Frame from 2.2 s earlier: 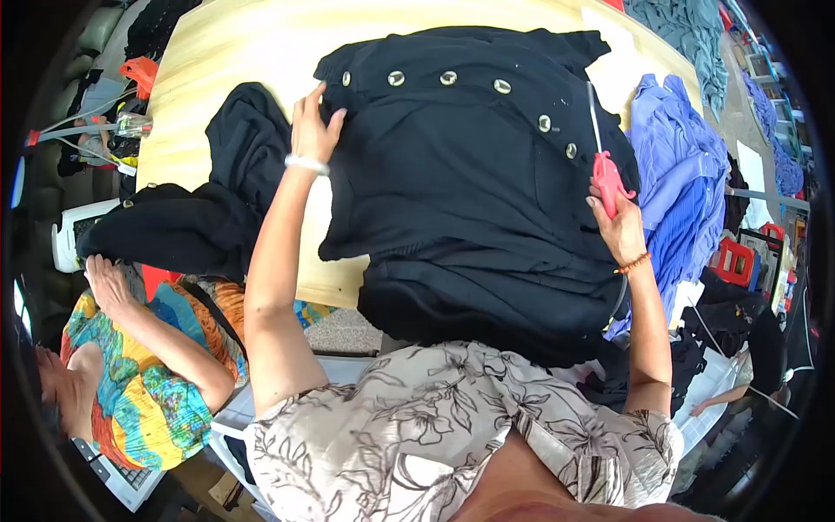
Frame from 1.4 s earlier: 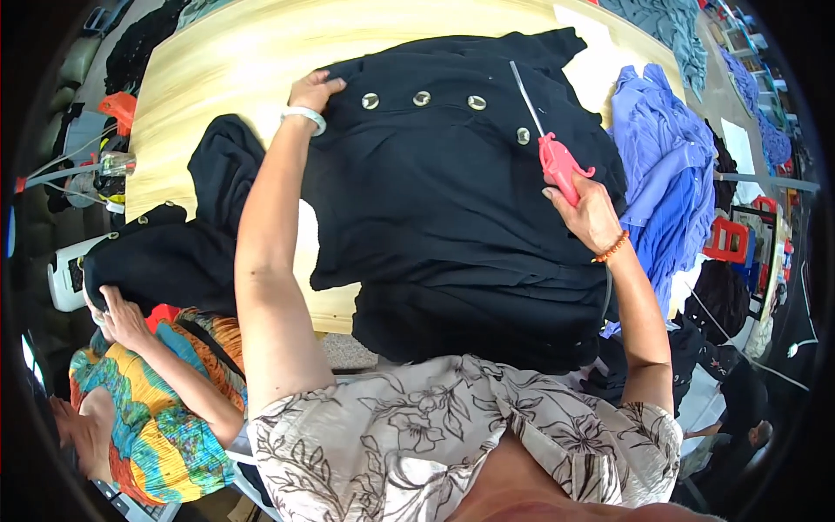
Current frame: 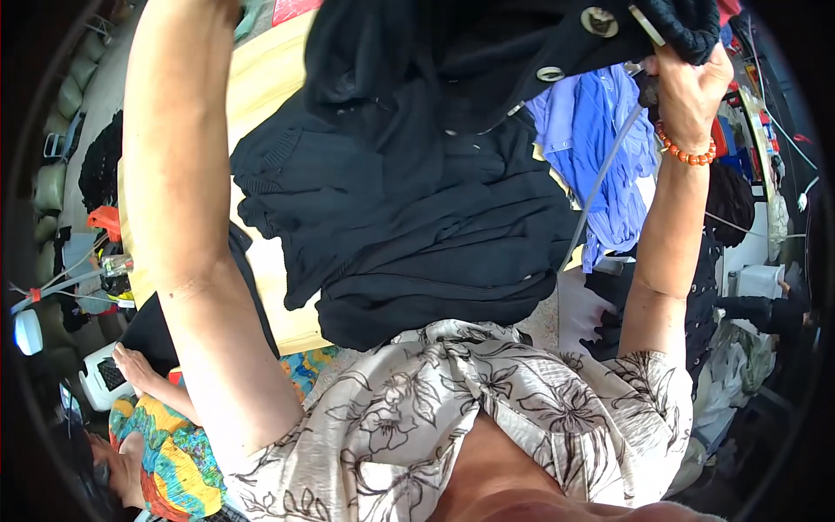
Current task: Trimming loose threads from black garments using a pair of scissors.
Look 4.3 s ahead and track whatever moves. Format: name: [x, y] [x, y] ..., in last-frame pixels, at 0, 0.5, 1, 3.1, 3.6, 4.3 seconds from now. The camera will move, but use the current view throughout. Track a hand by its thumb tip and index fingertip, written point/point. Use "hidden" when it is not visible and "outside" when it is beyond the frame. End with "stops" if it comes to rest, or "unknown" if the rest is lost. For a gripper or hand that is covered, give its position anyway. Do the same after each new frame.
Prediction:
red air blow gun with metal nozzle: hidden [551, 67] [439, 134] [456, 161] [559, 160] [491, 171]
black buttoned cardigan: [470, 52] [597, 70] [390, 156] stops

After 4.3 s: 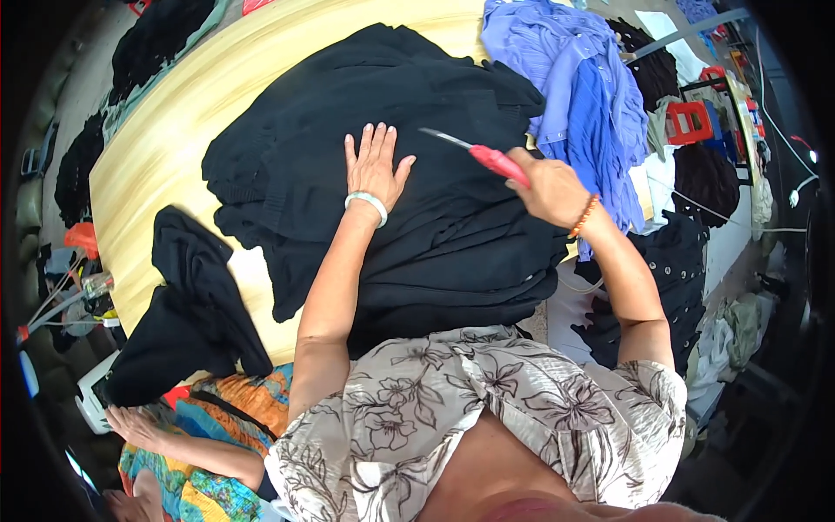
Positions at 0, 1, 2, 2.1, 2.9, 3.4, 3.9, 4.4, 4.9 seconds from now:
red air blow gun with metal nozzle: [496, 162] [402, 161] [483, 155] [474, 168] [457, 214] [469, 201] [441, 161] [473, 152] [481, 124]
black buttoned cardigan: [385, 144] [385, 144] [476, 354] [464, 334] [427, 284] stops
black buttoned cardigan: [346, 193] [346, 193] [346, 193] [346, 193] [346, 193] [366, 132] [347, 132] [351, 114] [361, 116]
left hand: [409, 156]/[389, 127] [301, 137]/[274, 113] [430, 498]/[438, 478] [396, 461]/[390, 442] [342, 236]/[323, 194] [338, 145]/[343, 105] [378, 205]/[402, 183] [339, 115]/[330, 98] [366, 201]/[353, 181]
right hand: [511, 183]/[512, 162] [425, 175]/[421, 158] [490, 185]/[484, 173] [486, 192]/[481, 179] [472, 230]/[475, 218] [480, 216]/[479, 205] [452, 181]/[451, 169] [470, 169]/[470, 161] [472, 153]/[478, 143]

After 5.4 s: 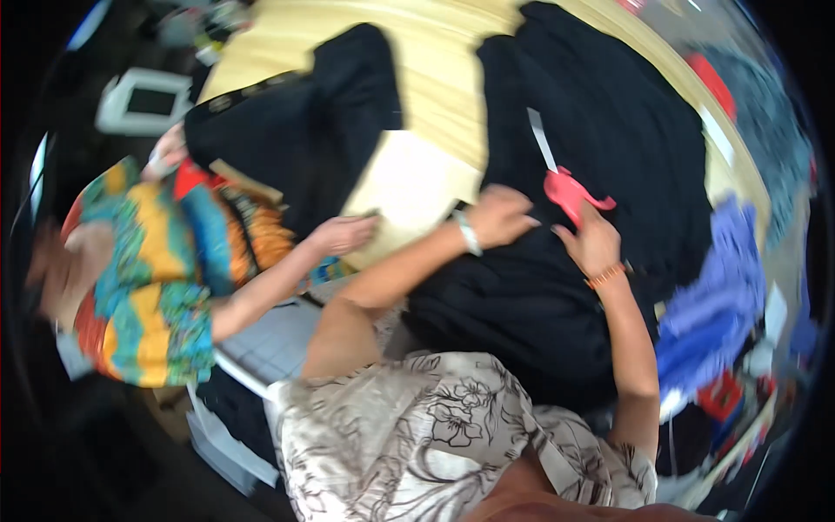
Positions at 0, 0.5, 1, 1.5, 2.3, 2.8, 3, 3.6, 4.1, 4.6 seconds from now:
red air blow gun with metal nozzle: [566, 193] [604, 187] [691, 222] [685, 232] [775, 312] [713, 176] [704, 202] [663, 247] [602, 226] [520, 217]
black buttoned cardigan: [600, 144] [570, 135] [583, 167] [583, 204] [573, 236] [560, 190] [566, 181] stops
left hand: [528, 224]/[519, 212] [515, 236]/[518, 200] [471, 175]/[482, 133] [489, 229]/[534, 181] [424, 149]/[442, 147] [436, 128]/[440, 128] [462, 139]/[460, 122] [629, 210]/[648, 182] [579, 204]/[595, 164] [472, 171]/[473, 130]
right hand: [564, 228]/[578, 205] [597, 222]/[596, 194] [659, 242]/[676, 229] [655, 262]/[673, 253] [743, 325]/[759, 308] [704, 179]/[712, 191] [694, 209]/[705, 216] [653, 261]/[669, 256] [599, 244]/[615, 231] [529, 238]/[543, 225]

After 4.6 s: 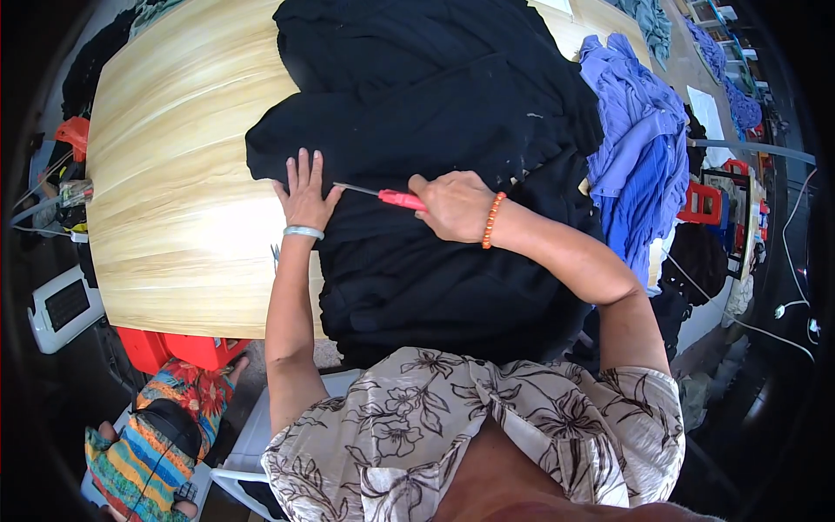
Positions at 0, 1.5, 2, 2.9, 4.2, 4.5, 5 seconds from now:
red air blow gun with metal nozzle: [402, 200] [518, 146] [510, 186] [512, 137] [581, 142] [567, 186] [470, 244]
black buttoned cardigan: [424, 137] [424, 137] [424, 137] [433, 124] [445, 133] [441, 137] [434, 142]
left hand: [342, 185]/[318, 150] [450, 122]/[454, 92] [419, 156]/[408, 115] [320, 148]/[317, 139] [373, 234]/[377, 221] [373, 230]/[367, 218] [363, 234]/[359, 229]
right hand: [423, 212]/[428, 191] [526, 164]/[534, 146] [512, 204]/[519, 182] [499, 155]/[518, 165] [576, 153]/[591, 155] [564, 201]/[576, 179] [489, 252]/[489, 234]

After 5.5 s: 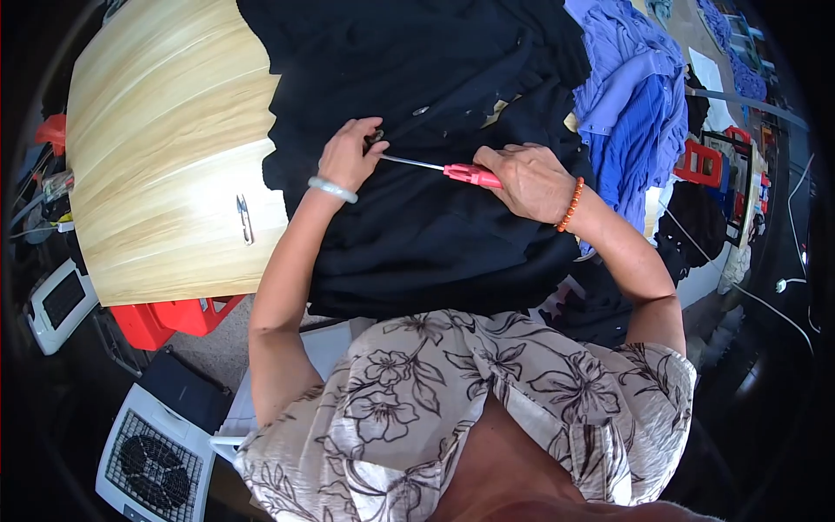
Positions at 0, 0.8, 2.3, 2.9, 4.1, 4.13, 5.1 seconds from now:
red air blow gun with metal nozzle: [470, 175] [541, 150] [558, 183] [562, 173] [577, 160] [575, 161] [579, 167]
black buttoned cardigan: [411, 78] [418, 69] [432, 35] [427, 38] [418, 33] [418, 33] [413, 46]
left hand: [380, 145]/[375, 127] [436, 132]/[433, 116] [467, 116]/[465, 114] [485, 101]/[486, 98] [360, 162]/[348, 138] [362, 160]/[352, 136] [290, 146]/[283, 126]
right hand: [489, 181]/[489, 165] [556, 163]/[560, 145] [570, 198]/[579, 189] [582, 190]/[581, 181] [580, 175]/[585, 167] stops

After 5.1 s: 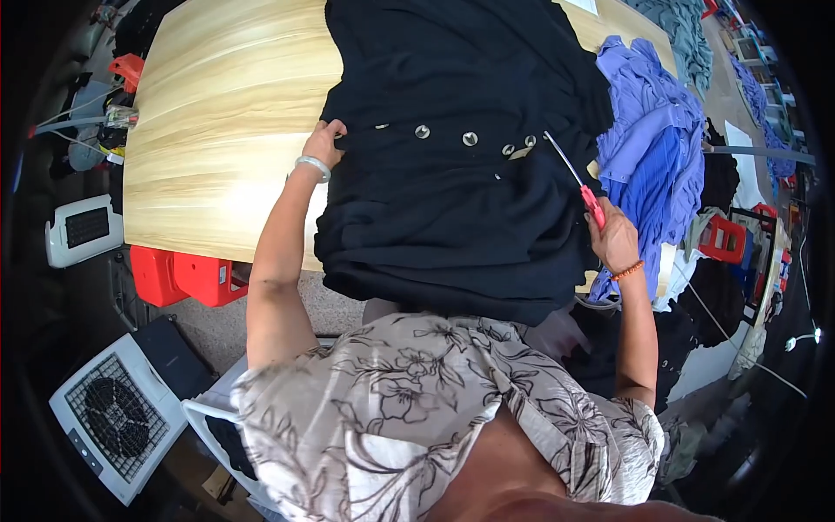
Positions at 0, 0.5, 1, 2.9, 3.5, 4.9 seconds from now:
red air blow gun with metal nozzle: [592, 205] [571, 221] [579, 144] [528, 90] [590, 139] [516, 93]
black buttoned cardigan: [463, 85] [485, 76] [595, 105] [470, 192] stops
black buttoned cardigan: hidden hidden [468, 81] [475, 42] [463, 61] [449, 65]
left hand: [342, 149]/[340, 129] [382, 41]/[388, 22] unknown
right hand: [591, 215]/[596, 206] [577, 230]/[580, 219] [578, 157]/[580, 140] [529, 113]/[543, 101] [596, 159]/[600, 143] [519, 116]/[532, 99]

